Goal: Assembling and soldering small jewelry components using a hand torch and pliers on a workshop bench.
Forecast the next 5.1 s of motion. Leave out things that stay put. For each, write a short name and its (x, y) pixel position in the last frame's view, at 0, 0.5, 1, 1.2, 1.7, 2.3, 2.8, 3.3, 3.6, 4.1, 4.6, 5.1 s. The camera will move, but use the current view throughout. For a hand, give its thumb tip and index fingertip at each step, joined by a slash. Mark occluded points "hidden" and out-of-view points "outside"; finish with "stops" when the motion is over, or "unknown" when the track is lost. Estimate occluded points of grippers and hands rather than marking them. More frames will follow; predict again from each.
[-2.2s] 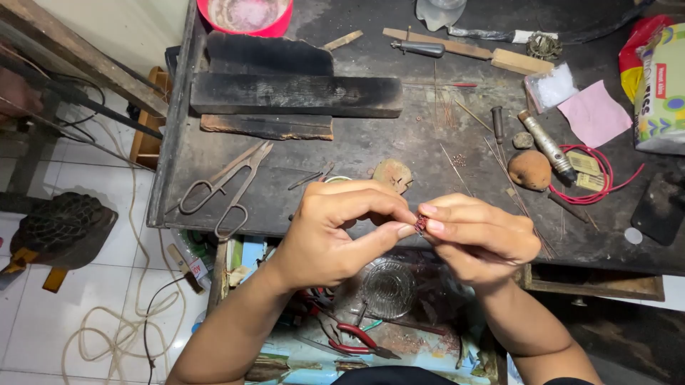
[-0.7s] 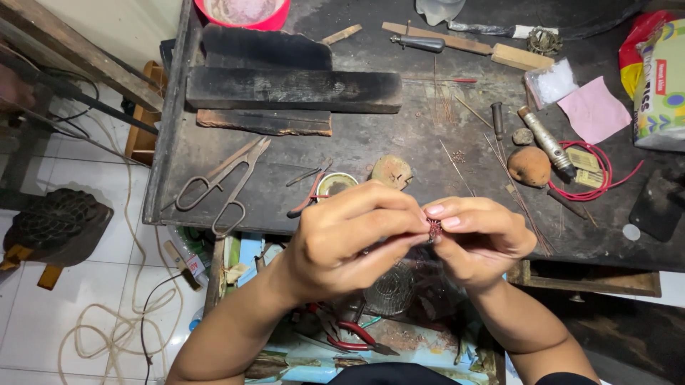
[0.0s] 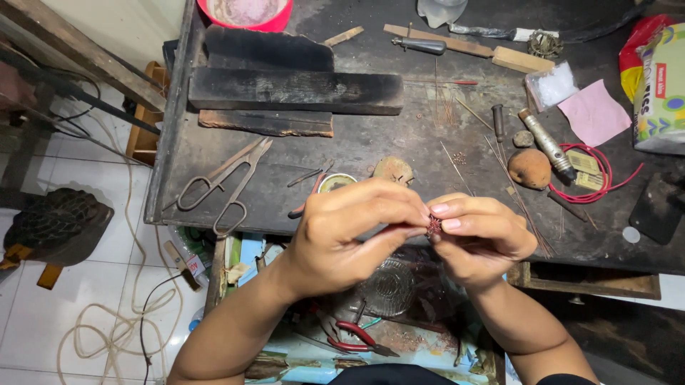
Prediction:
small copper filigree jewelry piece: (433, 226) (427, 216) (431, 218) (433, 221) (431, 216) (385, 172) (383, 176) (382, 179) (386, 176) (410, 199) (419, 204) (418, 207)
left hand: (410, 234)/(418, 224) (408, 220)/(418, 207) (415, 225)/(425, 208) (417, 227)/(426, 212) (416, 222)/(426, 211) (379, 189)/(372, 181) (379, 191)/(383, 168) (380, 195)/(385, 169) (379, 196)/(387, 165) (403, 218)/(410, 181) (404, 223)/(415, 196) (405, 224)/(417, 200)
right hand: (433, 237)/(452, 227) (426, 228)/(447, 220) (430, 221)/(448, 217) (428, 220)/(453, 215) (427, 222)/(446, 216) (486, 158)/(487, 149) (477, 157)/(477, 160) (483, 154)/(484, 152) (495, 143)/(499, 143) (434, 209)/(439, 201) (434, 221)/(441, 209) (430, 224)/(436, 213)

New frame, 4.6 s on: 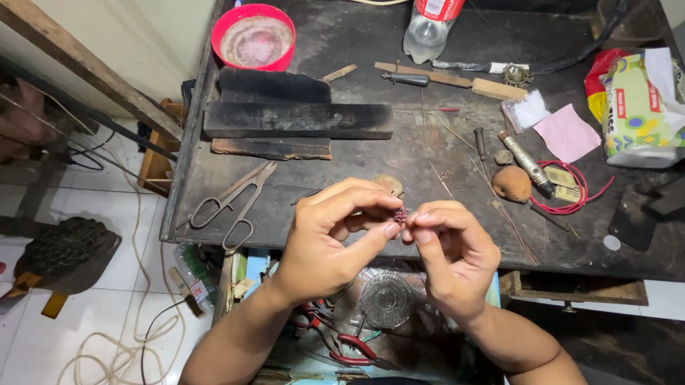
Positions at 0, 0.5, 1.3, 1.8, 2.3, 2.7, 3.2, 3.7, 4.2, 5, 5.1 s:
right hand: (417, 234)/(422, 222) (415, 236)/(418, 226) (416, 240)/(438, 226) (413, 236)/(439, 216) (410, 234)/(434, 217) (409, 232)/(433, 215) (411, 235)/(446, 224) stops

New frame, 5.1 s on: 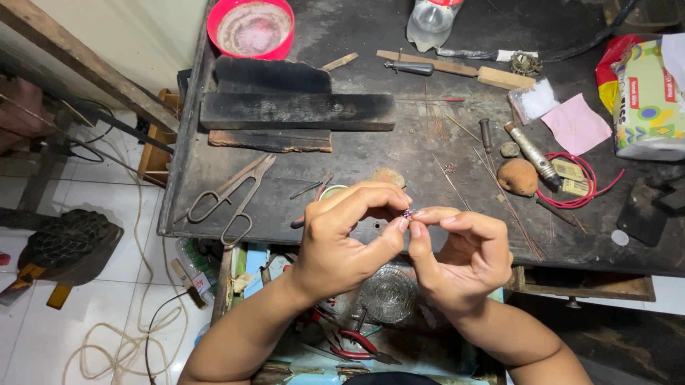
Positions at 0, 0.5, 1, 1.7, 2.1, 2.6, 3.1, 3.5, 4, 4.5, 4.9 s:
small copper filigree jewelry piece: (408, 213) (408, 210) (409, 209) (406, 211) (404, 210) (381, 194) (374, 189) (377, 196) (388, 215) (395, 213) (395, 212)
left hand: (402, 227)/(402, 208) (400, 222)/(404, 204) (396, 222)/(404, 204) (396, 227)/(397, 216) (396, 226)/(392, 214) (377, 212)/(374, 197) (367, 204)/(364, 188) (368, 204)/(373, 193) (375, 220)/(377, 208) (381, 223)/(384, 208) (381, 221)/(382, 205)
right hand: (415, 230)/(453, 225) (416, 229)/(452, 224) (420, 226)/(452, 220) (415, 231)/(448, 225) (415, 230)/(444, 217) (474, 213)/(483, 203) (400, 262)/(395, 245) (411, 260)/(407, 253) (407, 235)/(414, 219) (407, 230)/(417, 214) (407, 230)/(421, 211)

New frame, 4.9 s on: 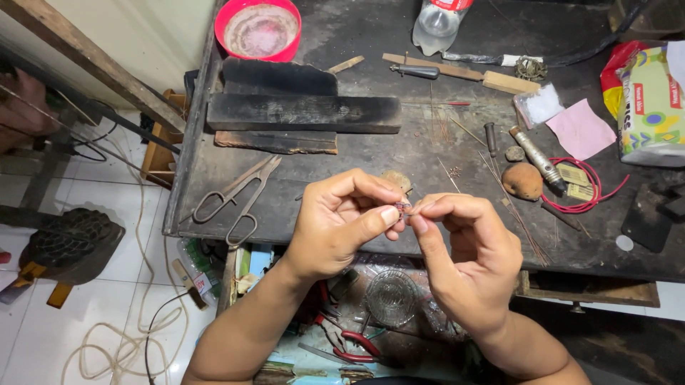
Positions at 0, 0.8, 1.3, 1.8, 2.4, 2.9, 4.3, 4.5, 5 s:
small copper filigree jewelry piece: (404, 210) (402, 206) (401, 217) (406, 234) (407, 234) (409, 238) (407, 242) stops
left hand: (390, 218)/(391, 203) (389, 215)/(390, 202) (395, 231)/(390, 212) (397, 243)/(394, 226) (396, 244)/(395, 227) (396, 247)/(400, 232) (394, 250)/(394, 237) stops
right hand: (415, 227)/(430, 209) (413, 225)/(435, 212) (426, 239)/(427, 230) (419, 252)/(440, 239) (419, 250)/(442, 240) (422, 253)/(442, 240) (423, 248)/(436, 239) stops

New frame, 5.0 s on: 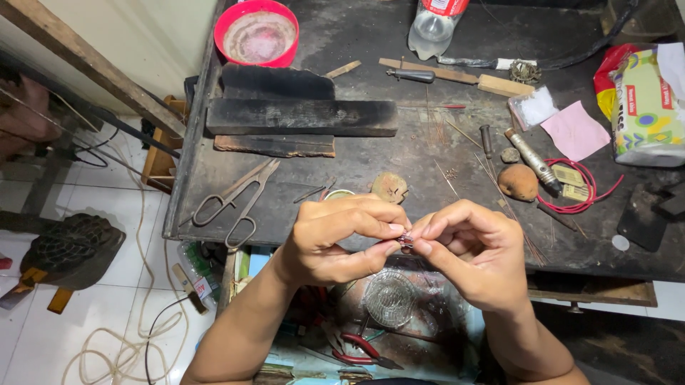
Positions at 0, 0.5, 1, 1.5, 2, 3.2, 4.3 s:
small copper filigree jewelry piece: (406, 242) (404, 240) (402, 236) (403, 236) (372, 196) (407, 202) (406, 200)
left hand: (393, 250)/(393, 236) (391, 248)/(393, 235) (384, 247)/(392, 236) (395, 237)/(389, 243) (363, 200)/(363, 194) (393, 213)/(392, 211) (394, 210)/(394, 204)
right hand: (420, 248)/(434, 239) (419, 249)/(433, 237) (416, 244)/(429, 234) (410, 236)/(423, 232) (402, 258)/(403, 241) (423, 218)/(421, 206) (417, 216)/(444, 209)

